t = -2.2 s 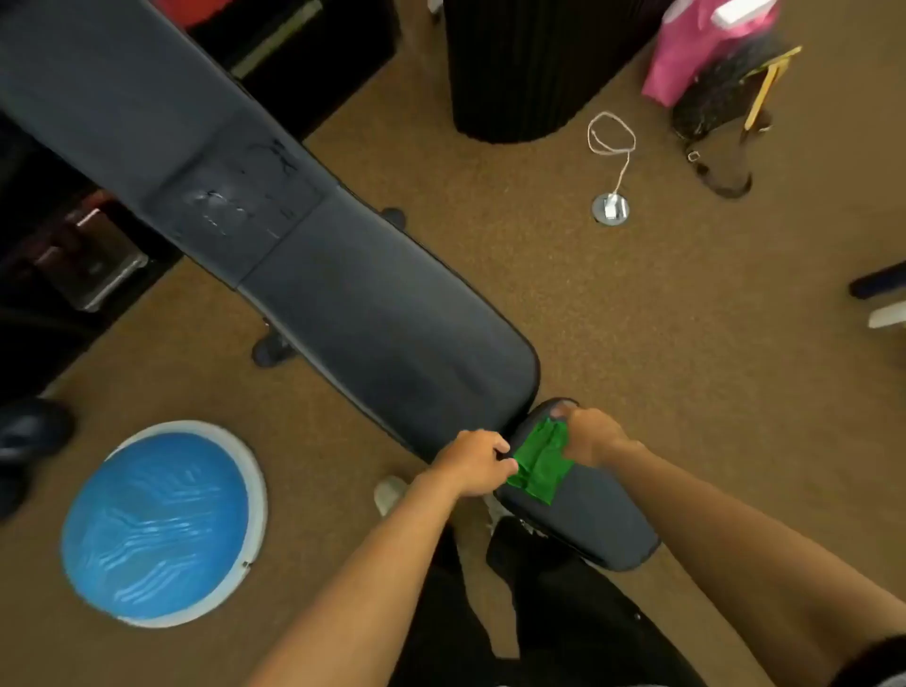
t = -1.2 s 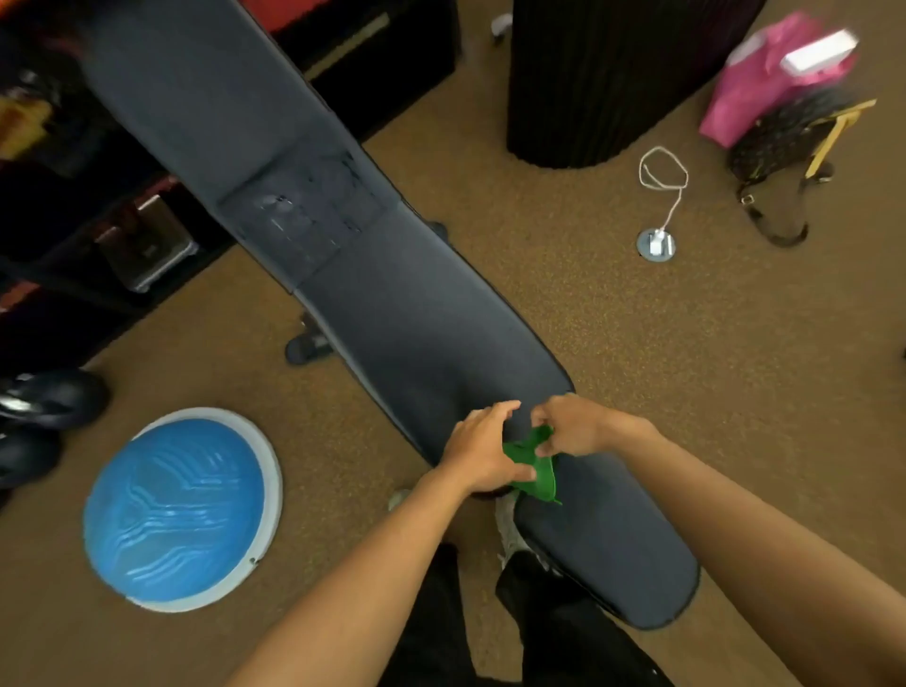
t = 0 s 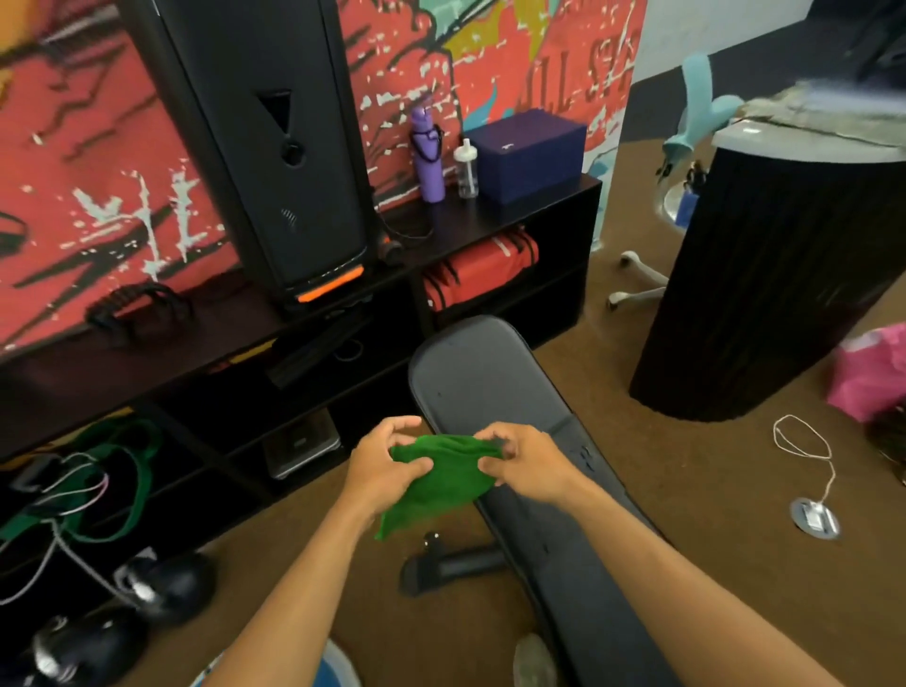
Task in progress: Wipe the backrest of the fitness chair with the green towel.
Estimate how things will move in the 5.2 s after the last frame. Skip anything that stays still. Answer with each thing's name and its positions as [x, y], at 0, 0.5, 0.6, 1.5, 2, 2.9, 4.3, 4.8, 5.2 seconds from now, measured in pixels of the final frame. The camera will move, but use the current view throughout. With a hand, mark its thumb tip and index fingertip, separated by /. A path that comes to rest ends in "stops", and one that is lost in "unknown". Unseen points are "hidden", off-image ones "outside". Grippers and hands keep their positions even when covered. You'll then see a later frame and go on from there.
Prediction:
green towel: [443, 475] [449, 362] [438, 358] [475, 338] [474, 342] [453, 360] [430, 390] [437, 379] [469, 350]
left hand: [430, 465]/[423, 424] [456, 381]/[454, 351] [468, 398]/[466, 365] [481, 348]/[496, 330] [485, 344]/[502, 328] [456, 394]/[479, 371] [420, 354]/[408, 361] [431, 334]/[424, 341] [511, 312]/[494, 322]
right hand: [482, 465]/[472, 453] [475, 353]/[466, 349] [480, 351]/[475, 344] [528, 356]/[542, 360] [542, 372]/[554, 367] [535, 372]/[555, 372] [520, 342]/[537, 345] [526, 345]/[545, 346] [546, 363]/[562, 359]

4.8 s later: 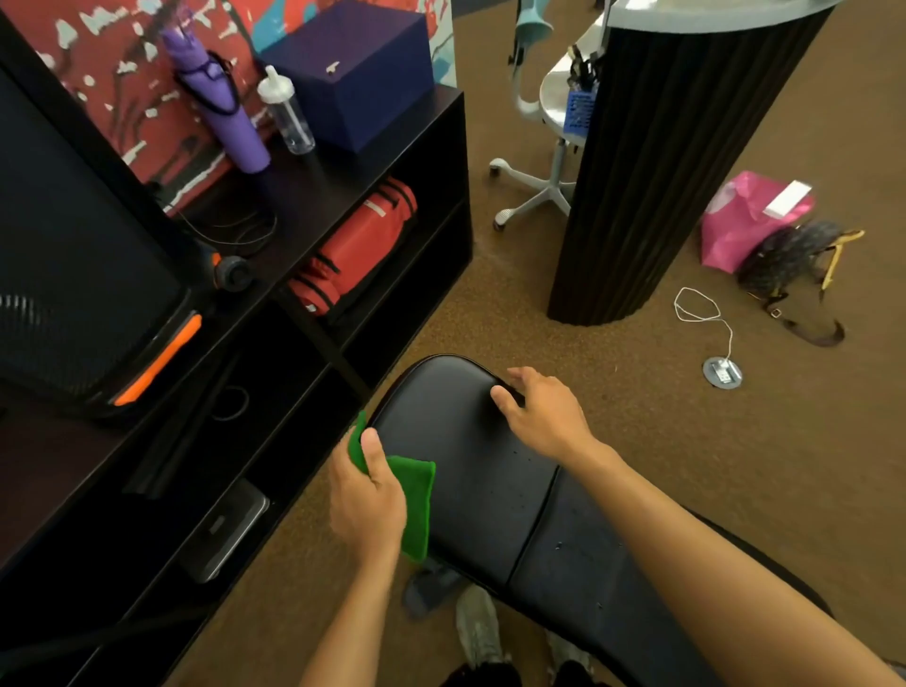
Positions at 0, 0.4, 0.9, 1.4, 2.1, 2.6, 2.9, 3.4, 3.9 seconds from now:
green towel: [401, 489] [419, 413] [516, 420] [477, 403] [398, 467] [467, 422] [461, 495] [490, 419] [471, 498]
left hand: [366, 433]/[353, 432] [459, 345]/[432, 354] [573, 410]/[534, 401] [539, 379]/[489, 372] [429, 491]/[417, 439] [513, 423]/[507, 376] [487, 542]/[504, 495] [540, 422]/[538, 383] [484, 556]/[509, 523]
right hand: [497, 387]/[511, 368] [529, 399]/[539, 378] [619, 461]/[634, 445] [567, 447]/[579, 420] [528, 487]/[549, 431] [549, 504]/[571, 457] [560, 519]/[569, 473] [551, 542]/[549, 497] [576, 538]/[571, 498]

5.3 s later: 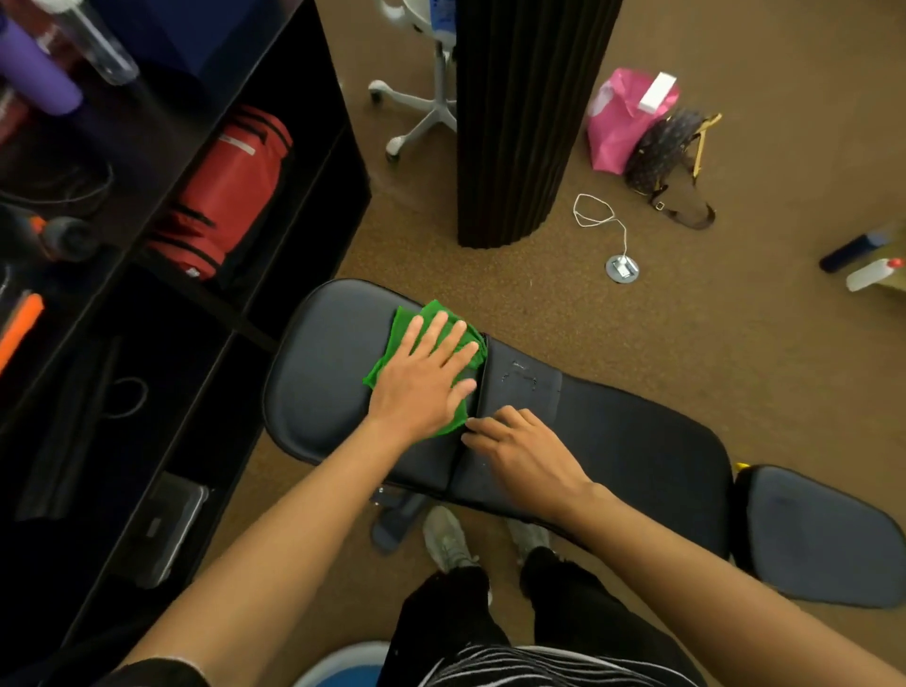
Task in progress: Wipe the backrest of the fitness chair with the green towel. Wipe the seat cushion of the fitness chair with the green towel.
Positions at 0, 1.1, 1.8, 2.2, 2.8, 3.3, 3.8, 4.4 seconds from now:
green towel: [428, 358] [429, 474] [440, 475] [586, 539] [523, 495] [447, 495] [406, 486] [470, 495]
left hand: [469, 380]/[468, 345] [380, 488]/[382, 464] [369, 479]/[382, 449] [551, 534]/[538, 520] [471, 506]/[481, 487] [396, 510]/[395, 485] [428, 476]/[380, 477] [489, 516]/[479, 468]
right hand: [494, 459]/[467, 436] [283, 478]/[261, 432] [300, 465]/[264, 430] [307, 465]/[277, 434] [302, 475]/[290, 443] [298, 467]/[264, 433] [297, 459]/[268, 426] [401, 399]/[393, 363]

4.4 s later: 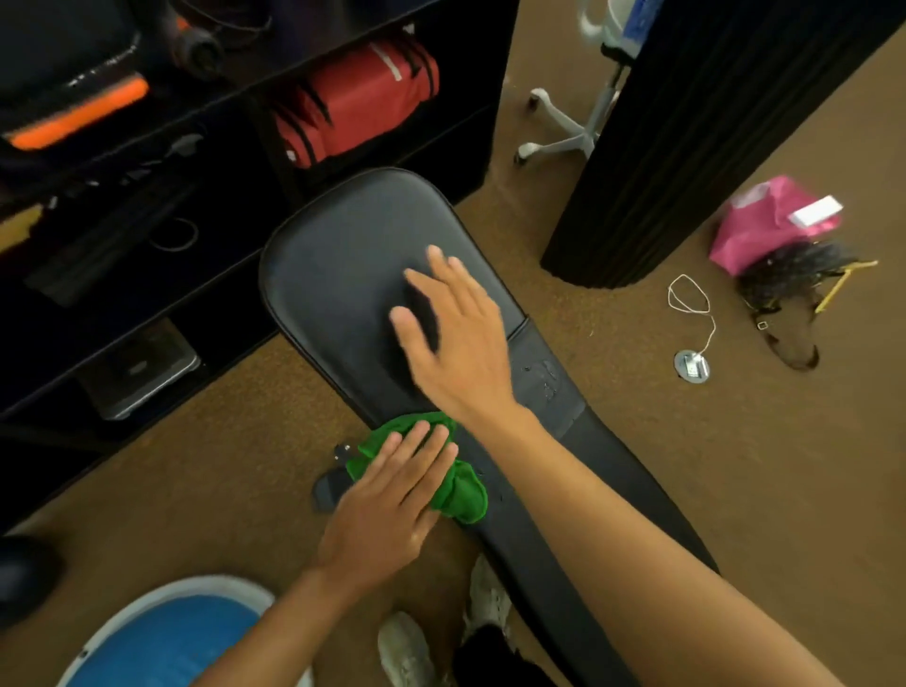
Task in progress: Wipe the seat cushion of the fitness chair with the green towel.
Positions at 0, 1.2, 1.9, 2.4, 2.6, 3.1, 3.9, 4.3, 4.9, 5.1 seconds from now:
green towel: [423, 466] [472, 447] [525, 421] [590, 417] [574, 431] [569, 469] [553, 436] [576, 471] [604, 421] [595, 490]
left hand: [432, 501]/[447, 442] [449, 464]/[511, 445] [510, 470]/[528, 472] [573, 412]/[596, 408] [547, 461]/[582, 444] [608, 447]/[581, 441] [539, 477]/[566, 449] [562, 503]/[573, 482] [597, 442]/[606, 420] [584, 529]/[603, 507]
right hand: [403, 310]/[415, 275] [593, 390]/[595, 381] [596, 473]/[625, 452] [606, 480]/[633, 458] [590, 491]/[618, 467] [636, 439]/[576, 442] [581, 508]/[581, 506] [596, 544]/[598, 541] [640, 554]/[637, 550] [638, 556]/[634, 554]

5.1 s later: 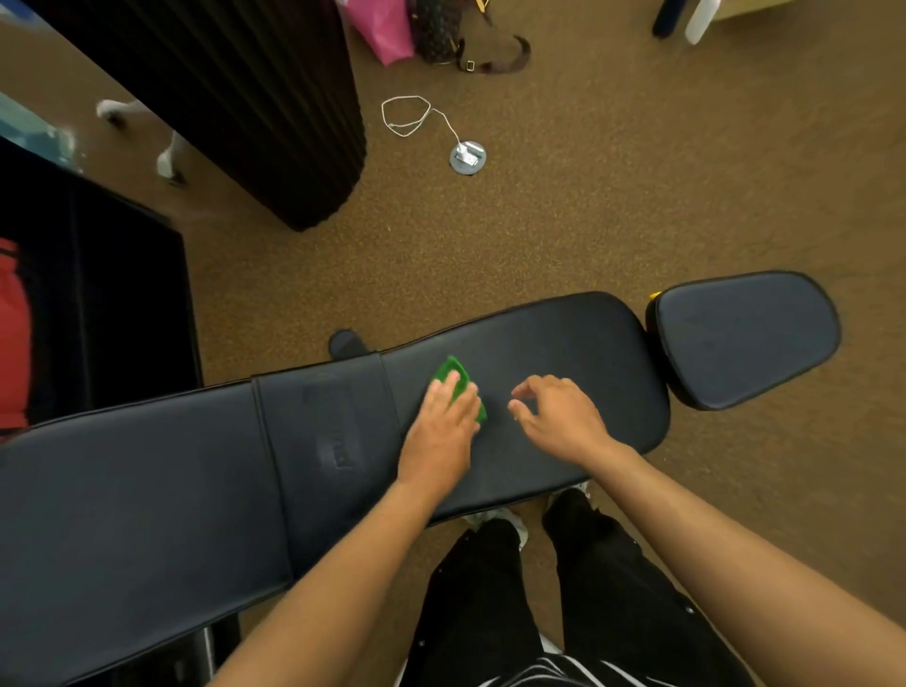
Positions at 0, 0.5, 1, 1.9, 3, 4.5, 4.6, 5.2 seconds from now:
green towel: [456, 390] [386, 366] [432, 446] [418, 469] [466, 466] [496, 393] [469, 394] [515, 378]
left hand: [476, 423]/[474, 389] [394, 383]/[394, 351] [453, 480]/[446, 444] [441, 476]/[399, 461] [493, 462]/[459, 457] [506, 417]/[488, 374] [474, 404]/[455, 373] [536, 406]/[514, 360]
right hand: [513, 401]/[517, 395] [525, 387]/[529, 381] [526, 370]/[526, 363] [564, 421]/[541, 409] [587, 386]/[563, 369] [555, 326]/[533, 298] [561, 319]/[540, 292] [584, 309]/[564, 283]

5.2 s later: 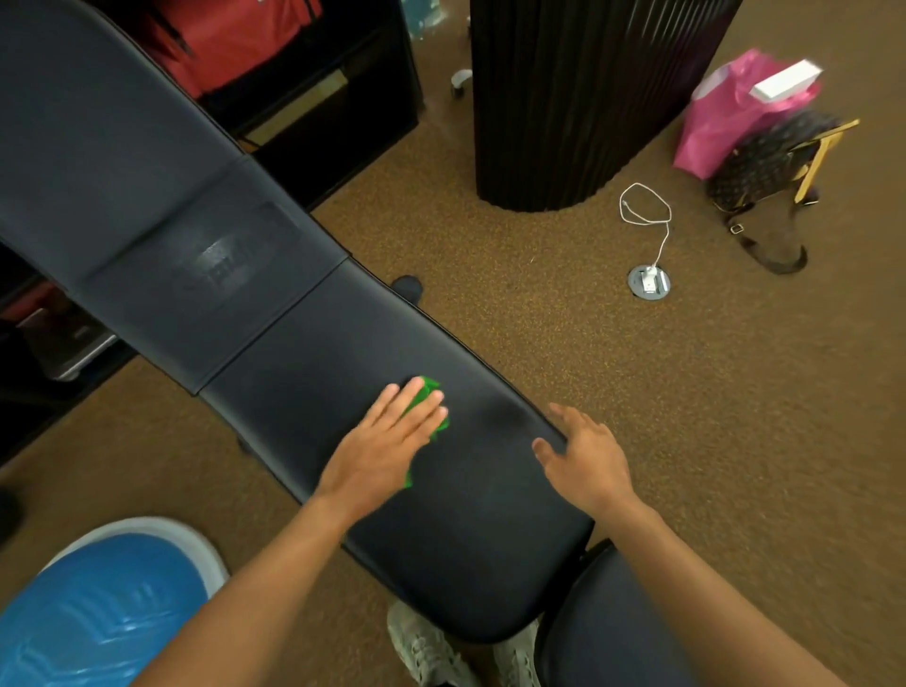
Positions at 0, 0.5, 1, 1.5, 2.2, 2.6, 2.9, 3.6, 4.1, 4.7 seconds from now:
green towel: [422, 414] [409, 317] [384, 401] [447, 354] [398, 311] [404, 417] [397, 323] [436, 392] [522, 456] [581, 464]
left hand: [409, 457]/[437, 399] [429, 337]/[416, 290] [381, 423]/[399, 381] [469, 402]/[463, 331] [417, 327]/[406, 284] [400, 440]/[418, 395] [410, 329]/[398, 300] [439, 407]/[445, 371] [492, 503]/[540, 453] [565, 502]/[600, 463]
right hand: [538, 438]/[555, 403] [533, 463]/[546, 432] [566, 478]/[574, 450] [546, 470]/[550, 441] [538, 454]/[542, 424] [553, 457]/[558, 428] [551, 461]/[558, 429] [593, 494]/[605, 458] [612, 523]/[625, 488] [614, 533]/[628, 500]

